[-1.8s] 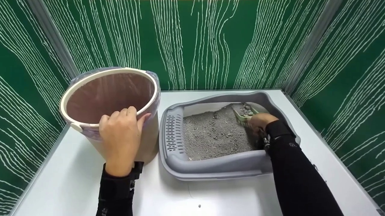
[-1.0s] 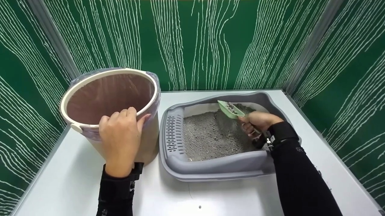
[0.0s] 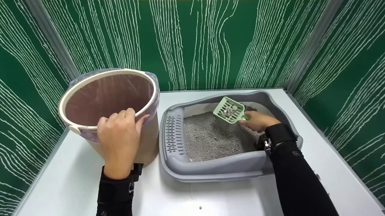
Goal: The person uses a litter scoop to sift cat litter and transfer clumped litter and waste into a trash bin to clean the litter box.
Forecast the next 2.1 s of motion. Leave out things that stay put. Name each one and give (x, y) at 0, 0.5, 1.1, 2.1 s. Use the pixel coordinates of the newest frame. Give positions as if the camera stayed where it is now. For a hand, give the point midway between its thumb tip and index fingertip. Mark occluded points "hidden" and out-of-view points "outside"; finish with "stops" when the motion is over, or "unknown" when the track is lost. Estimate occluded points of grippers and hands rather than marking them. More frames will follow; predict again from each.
green slotted litter scoop: (230, 111) (228, 108) (226, 112) (197, 74)
right hand: (246, 120) (243, 120) (242, 123) (221, 82)

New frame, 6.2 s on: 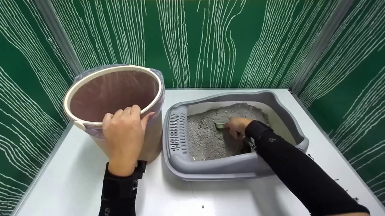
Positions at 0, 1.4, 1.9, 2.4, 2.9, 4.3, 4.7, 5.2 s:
green slotted litter scoop: (220, 125) (226, 111) (226, 113) (222, 114) (219, 115) (220, 114) (222, 112) (221, 111)
right hand: (234, 130) (236, 123) (241, 123) (241, 126) (239, 125) (240, 124) stops

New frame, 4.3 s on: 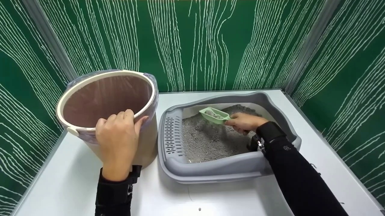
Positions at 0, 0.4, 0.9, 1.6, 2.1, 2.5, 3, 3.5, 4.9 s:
green slotted litter scoop: (215, 116) (216, 114) (216, 113) (216, 116) (212, 122) (210, 112) (177, 76) (132, 79) hidden
right hand: (234, 125) (235, 124) (234, 123) (234, 125) (233, 130) (231, 118) (202, 84) (160, 85) unknown

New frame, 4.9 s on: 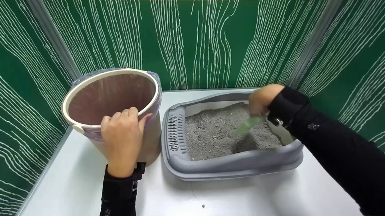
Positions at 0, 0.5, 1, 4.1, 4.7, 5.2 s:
green slotted litter scoop: hidden (271, 139) hidden hidden (238, 113) (233, 110)

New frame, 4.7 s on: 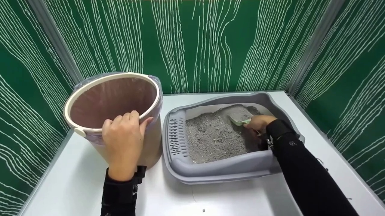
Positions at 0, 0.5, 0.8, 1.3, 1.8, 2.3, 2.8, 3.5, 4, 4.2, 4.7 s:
green slotted litter scoop: (239, 117) (233, 114) (229, 116) (227, 118) (222, 114) (222, 115) (221, 118) (222, 117) (222, 116) (222, 115) (212, 97)
right hand: (257, 130) (251, 127) (247, 125) (246, 127) (240, 122) (241, 122) (242, 125) (241, 124) (241, 122) (242, 121) (234, 102)

